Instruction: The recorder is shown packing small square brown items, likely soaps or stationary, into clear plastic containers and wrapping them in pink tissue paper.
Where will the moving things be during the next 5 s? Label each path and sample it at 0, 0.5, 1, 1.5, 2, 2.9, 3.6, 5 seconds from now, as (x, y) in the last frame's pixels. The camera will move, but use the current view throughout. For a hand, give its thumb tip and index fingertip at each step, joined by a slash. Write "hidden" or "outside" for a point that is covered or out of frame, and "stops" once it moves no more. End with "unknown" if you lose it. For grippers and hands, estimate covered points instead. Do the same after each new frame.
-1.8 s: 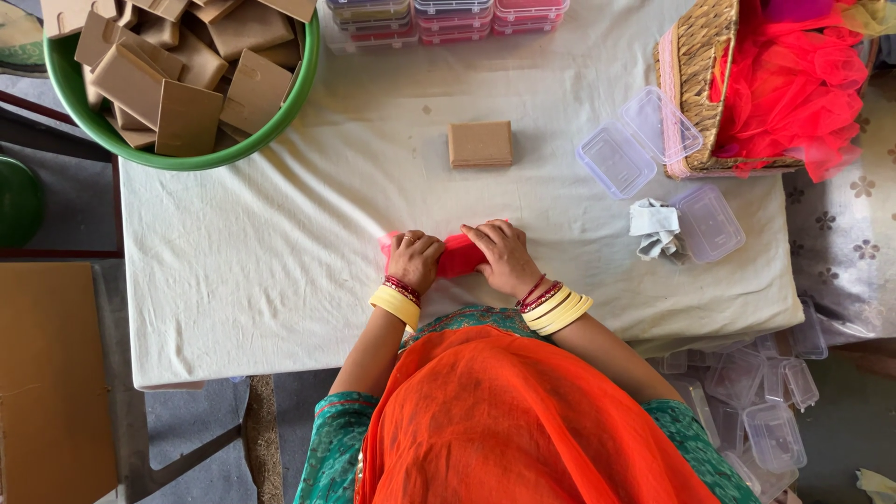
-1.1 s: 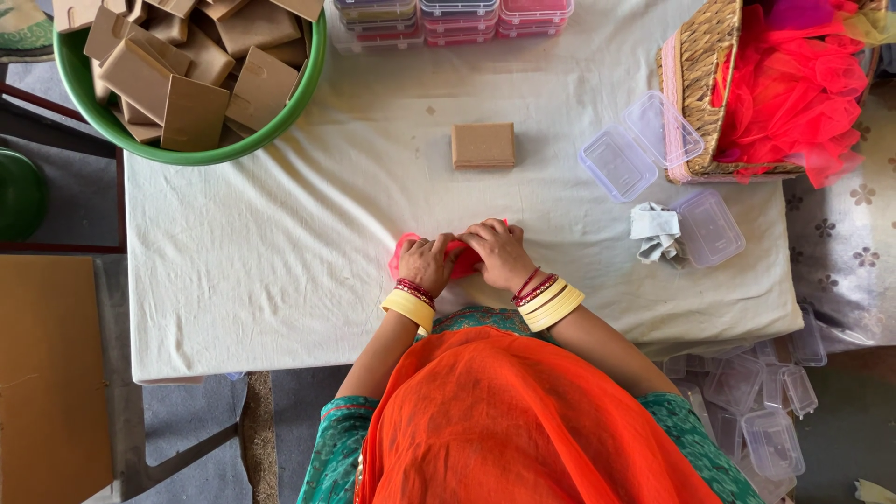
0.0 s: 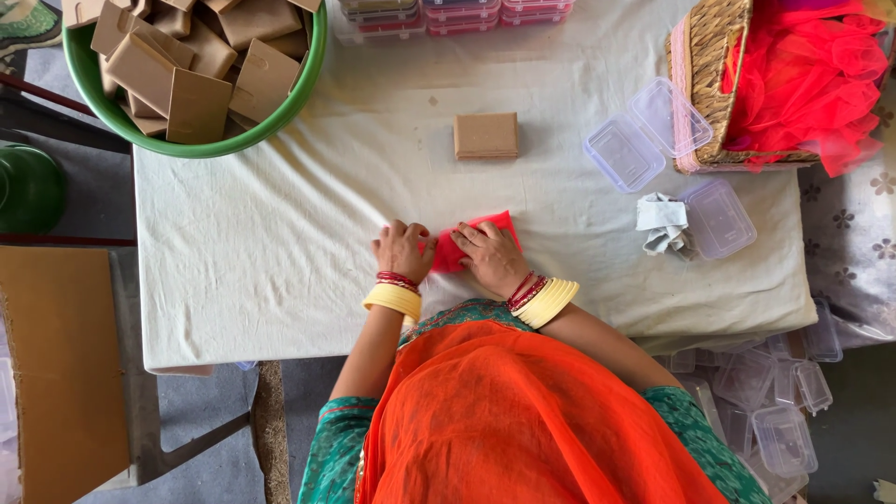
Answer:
red mesh fabric piece: (456, 246) (448, 245) (443, 243) (453, 246) (446, 251) (490, 242) stops
left hand: (432, 236)/(423, 236) (406, 223)/(398, 232) (355, 292)/(303, 281) (430, 262)/(416, 248) (405, 251)/(399, 247) (468, 216)/(483, 222) (489, 246)/(488, 215) (487, 251)/(488, 224)
right hand: (462, 263)/(453, 234) (461, 270)/(453, 230) (461, 267)/(454, 228) (467, 272)/(457, 232) (463, 277)/(455, 235) (486, 259)/(510, 212) (527, 232)/(530, 217) (503, 240)/(502, 235)

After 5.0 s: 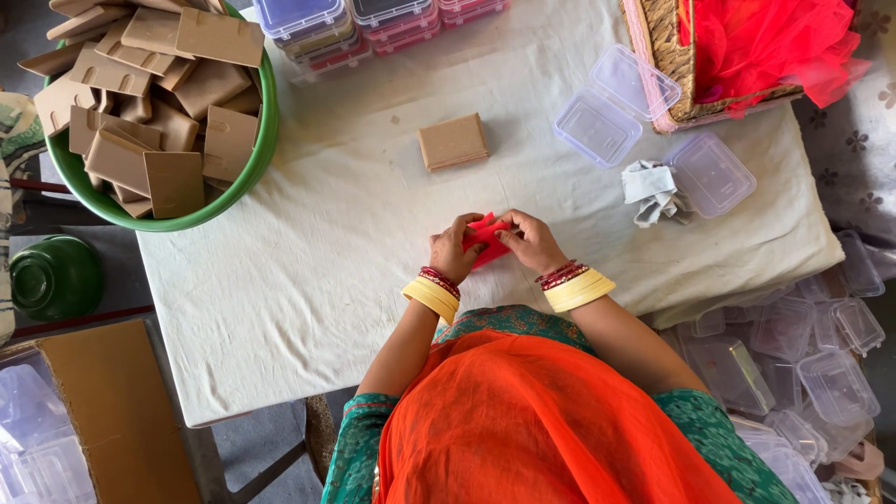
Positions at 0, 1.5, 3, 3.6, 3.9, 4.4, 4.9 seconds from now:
right hand: (497, 233)/(496, 228) (485, 248)/(494, 230) (501, 231)/(501, 226) (488, 238)/(498, 232) (497, 235)/(502, 229) (505, 237)/(509, 221) (513, 240)/(500, 229)

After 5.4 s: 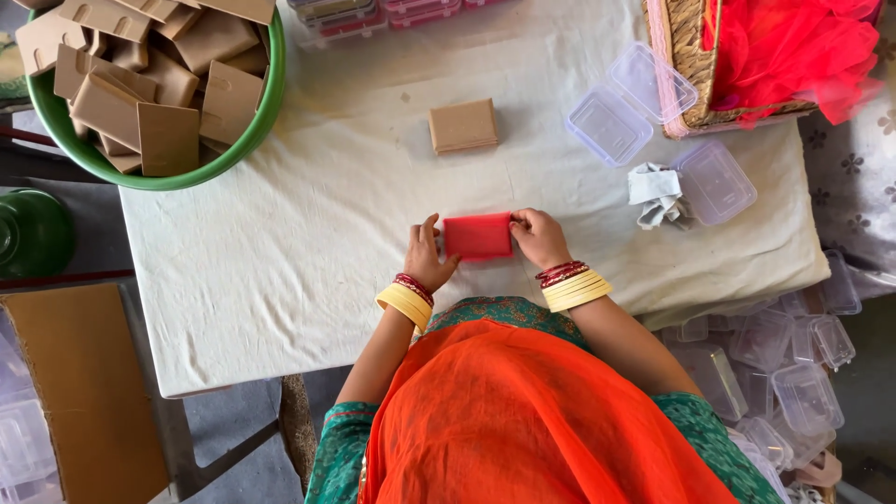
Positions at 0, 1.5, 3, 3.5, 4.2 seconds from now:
red mesh fabric piece: (477, 235) (635, 143) (614, 144) (612, 142) (616, 137)
clear plastic hinged container: (630, 106) (630, 106) (630, 106) (626, 129) (614, 139)
left hand: (461, 261)/(438, 216) (473, 250)/(459, 223) (474, 252)/(464, 227) stops
right hand: (514, 226)/(512, 215) (655, 152)/(667, 145) (636, 156)/(657, 133) (684, 126)/(703, 87) (621, 173)/(622, 163)

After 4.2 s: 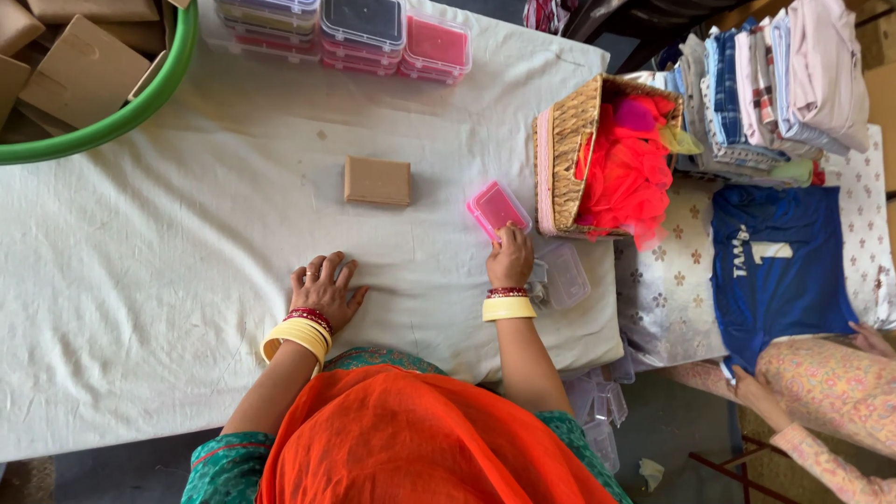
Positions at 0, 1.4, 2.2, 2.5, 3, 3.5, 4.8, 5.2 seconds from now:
red mesh fabric piece: (497, 211) (459, 68) (453, 24) stops
clear plastic hinged container: (498, 213) (459, 69) (453, 27) stops
left hand: (366, 290)/(352, 263) (375, 290)/(361, 266) (385, 296)/(372, 270) (376, 292)/(364, 263) (375, 301)/(365, 270) (371, 312)/(361, 284) (364, 304)/(354, 274) (144, 296)/(84, 278)
right hand: (495, 241)/(498, 233) (466, 108)/(482, 32) (446, 109)/(456, 62) (409, 284)/(415, 253) (446, 190)/(447, 168) (488, 77)/(466, 55) (400, 284)/(412, 254) (371, 365)/(371, 337)

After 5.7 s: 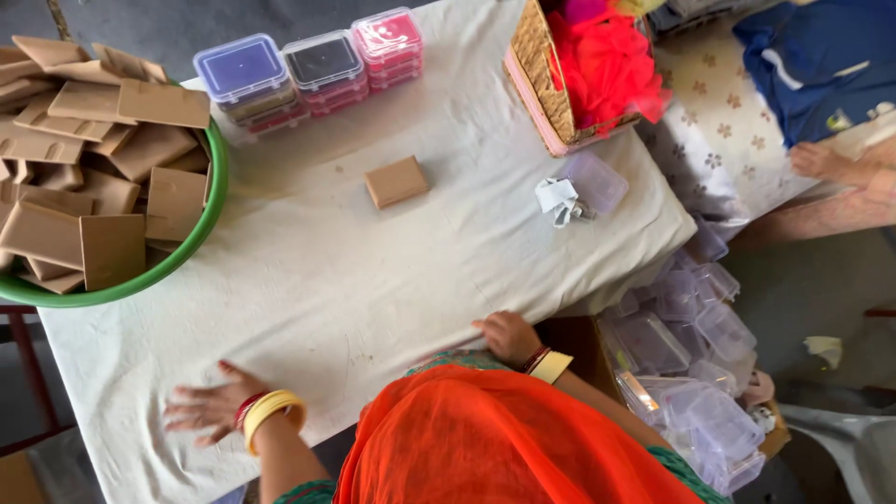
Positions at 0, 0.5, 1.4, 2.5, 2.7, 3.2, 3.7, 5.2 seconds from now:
clear plastic hinged container: (592, 183) (592, 183) (530, 225) (442, 257) (448, 259) (456, 254) (456, 253) (461, 245)
white wiping rag: (560, 200) (570, 196) (540, 206) (484, 258) (454, 235) (445, 240) (442, 228) (436, 274)
left hand: (219, 360)/(170, 392) (409, 291)/(390, 273) (438, 297)/(425, 272) (460, 301)/(428, 253) (461, 297)/(427, 244) (452, 283)/(435, 252) (463, 286)/(433, 252) (454, 286)/(433, 252)
right hand: (486, 335)/(475, 325) (551, 228)/(569, 203) (520, 246)/(547, 202) (518, 265)/(507, 244) (488, 246)/(470, 222) (480, 249)/(462, 225) (476, 246)/(463, 225) (478, 283)/(457, 276)

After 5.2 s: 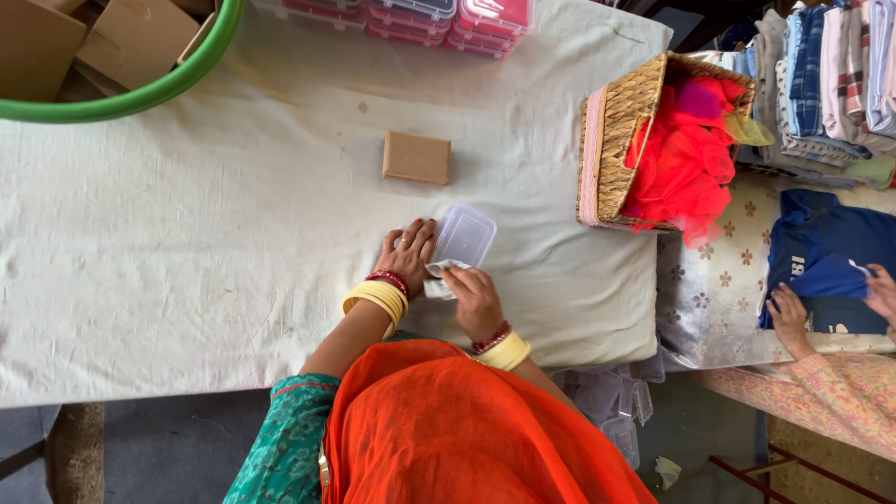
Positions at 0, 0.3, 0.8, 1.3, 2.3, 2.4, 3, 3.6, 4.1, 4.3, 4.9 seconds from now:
clear plastic hinged container: (463, 241) (453, 243) (451, 241) (451, 242) (451, 252) (452, 253) (452, 247) (465, 245) (485, 249) (495, 243) (469, 226)
white wiping rag: (442, 279) (453, 218) (460, 219) (462, 216) (465, 280) (504, 270) (477, 216) (484, 313) (474, 317) (502, 294) (471, 269)
left hand: (435, 276)/(430, 232) (446, 277)/(429, 231) (441, 277)/(427, 229) (439, 279)/(424, 230) (432, 283)/(421, 240) (440, 287)/(419, 242) (440, 280)/(421, 237) (449, 281)/(434, 221) (482, 272)/(474, 218) (475, 271)/(480, 212) (467, 271)/(455, 216)
right hand: (463, 286)/(445, 270) (474, 232)/(461, 210) (476, 229)/(470, 208) (473, 224)/(466, 205) (478, 293)/(467, 280) (517, 268)/(511, 250) (479, 225)/(472, 209) (496, 311)/(493, 292) (487, 313)/(485, 294) (512, 301)/(518, 284) (474, 271)/(481, 246)

